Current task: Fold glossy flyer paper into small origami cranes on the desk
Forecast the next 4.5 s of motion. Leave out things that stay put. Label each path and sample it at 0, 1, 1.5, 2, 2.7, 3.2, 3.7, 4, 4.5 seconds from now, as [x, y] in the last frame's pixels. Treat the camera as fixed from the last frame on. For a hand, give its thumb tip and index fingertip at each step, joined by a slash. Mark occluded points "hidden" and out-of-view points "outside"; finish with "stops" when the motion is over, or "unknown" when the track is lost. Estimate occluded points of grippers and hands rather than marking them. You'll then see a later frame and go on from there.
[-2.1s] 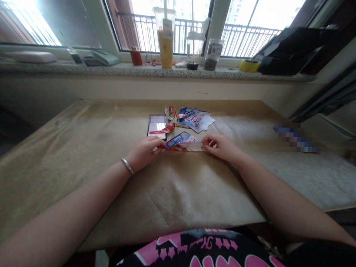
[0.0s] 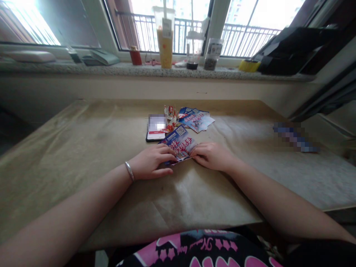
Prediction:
left hand: [174, 171]/[178, 164] [171, 153]/[168, 155] [170, 151]/[166, 153] [169, 150]/[166, 153] [165, 155]/[168, 158] [165, 155]/[168, 157] [169, 157]/[167, 157] [171, 157]/[171, 157] [175, 159]/[175, 156]
right hand: [195, 157]/[192, 159] [191, 157]/[185, 157] stops

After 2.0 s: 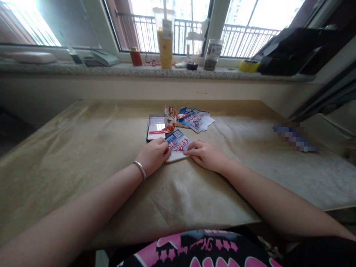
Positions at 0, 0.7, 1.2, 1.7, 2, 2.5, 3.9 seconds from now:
left hand: [170, 150]/[166, 153] [166, 155]/[168, 158] [165, 155]/[168, 157] [169, 157]/[168, 157] [172, 157]/[172, 157] [176, 159]/[176, 156] [179, 161]/[182, 157]

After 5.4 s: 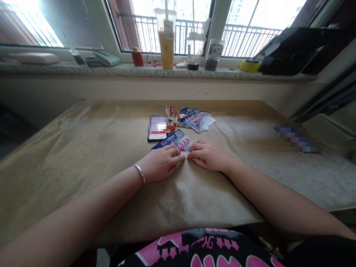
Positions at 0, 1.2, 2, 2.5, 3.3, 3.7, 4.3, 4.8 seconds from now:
left hand: [177, 164]/[185, 159] [178, 162]/[186, 160] [179, 162]/[186, 160] [179, 163]/[186, 160] [182, 163]/[190, 158] [181, 163]/[186, 161] [171, 161]/[179, 165] [168, 161]/[177, 166]
right hand: [192, 158]/[188, 160] [204, 154]/[202, 156] [209, 152]/[206, 155] [209, 150]/[207, 152] [194, 157]/[192, 160] stops

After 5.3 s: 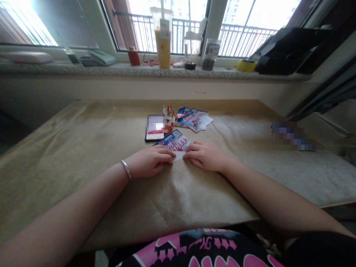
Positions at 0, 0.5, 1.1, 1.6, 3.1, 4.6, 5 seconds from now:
glossy printed flyer sheet: [177, 145] [179, 142] [180, 145] [181, 145] [181, 146] [184, 151] [185, 152]
left hand: [163, 163]/[173, 167] [172, 168]/[182, 162] [170, 162]/[175, 164] [166, 162]/[171, 166] [163, 159]/[166, 165] [170, 157]/[175, 159] [170, 159]/[177, 160]
right hand: [190, 159]/[184, 160] [187, 160]/[181, 160] [193, 156]/[188, 159] [198, 153]/[195, 159] [210, 150]/[206, 156] [195, 155]/[186, 151] [194, 151]/[188, 141]

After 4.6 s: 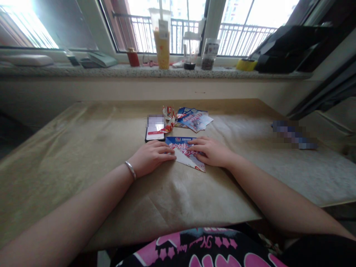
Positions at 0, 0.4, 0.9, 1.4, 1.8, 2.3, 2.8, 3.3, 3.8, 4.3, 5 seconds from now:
glossy printed flyer sheet: [184, 151] [186, 152] [188, 154] [187, 154] [187, 147] [183, 146] [186, 146] [189, 148] stops
left hand: [170, 158]/[176, 159] [170, 160]/[178, 160] [170, 159]/[176, 155] [171, 162]/[178, 154] [173, 166]/[179, 162] [172, 160]/[175, 154] [171, 159]/[180, 156] [173, 167]/[182, 157] [173, 167]/[182, 158] [174, 167]/[184, 153] [174, 166]/[184, 155]
right hand: [196, 155]/[187, 151] [194, 151]/[188, 141] [199, 146]/[196, 143] [198, 146]/[196, 146] [199, 143]/[196, 144] [193, 162]/[186, 150] [191, 160]/[187, 159] [195, 163]/[197, 163] [197, 156]/[206, 160] [196, 146]/[201, 149] [197, 145]/[200, 148]

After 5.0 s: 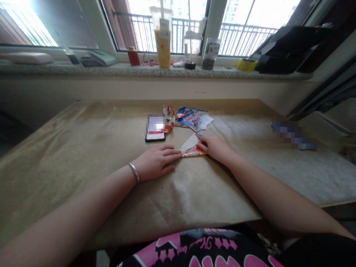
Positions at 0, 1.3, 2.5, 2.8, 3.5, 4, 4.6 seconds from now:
left hand: [174, 166]/[184, 155] [174, 165]/[185, 155] [174, 164]/[184, 157] [174, 162]/[182, 158] [172, 162]/[179, 163] [172, 162]/[177, 162] [175, 166]/[183, 158]
right hand: [197, 145]/[200, 148] [189, 149]/[193, 149] stops

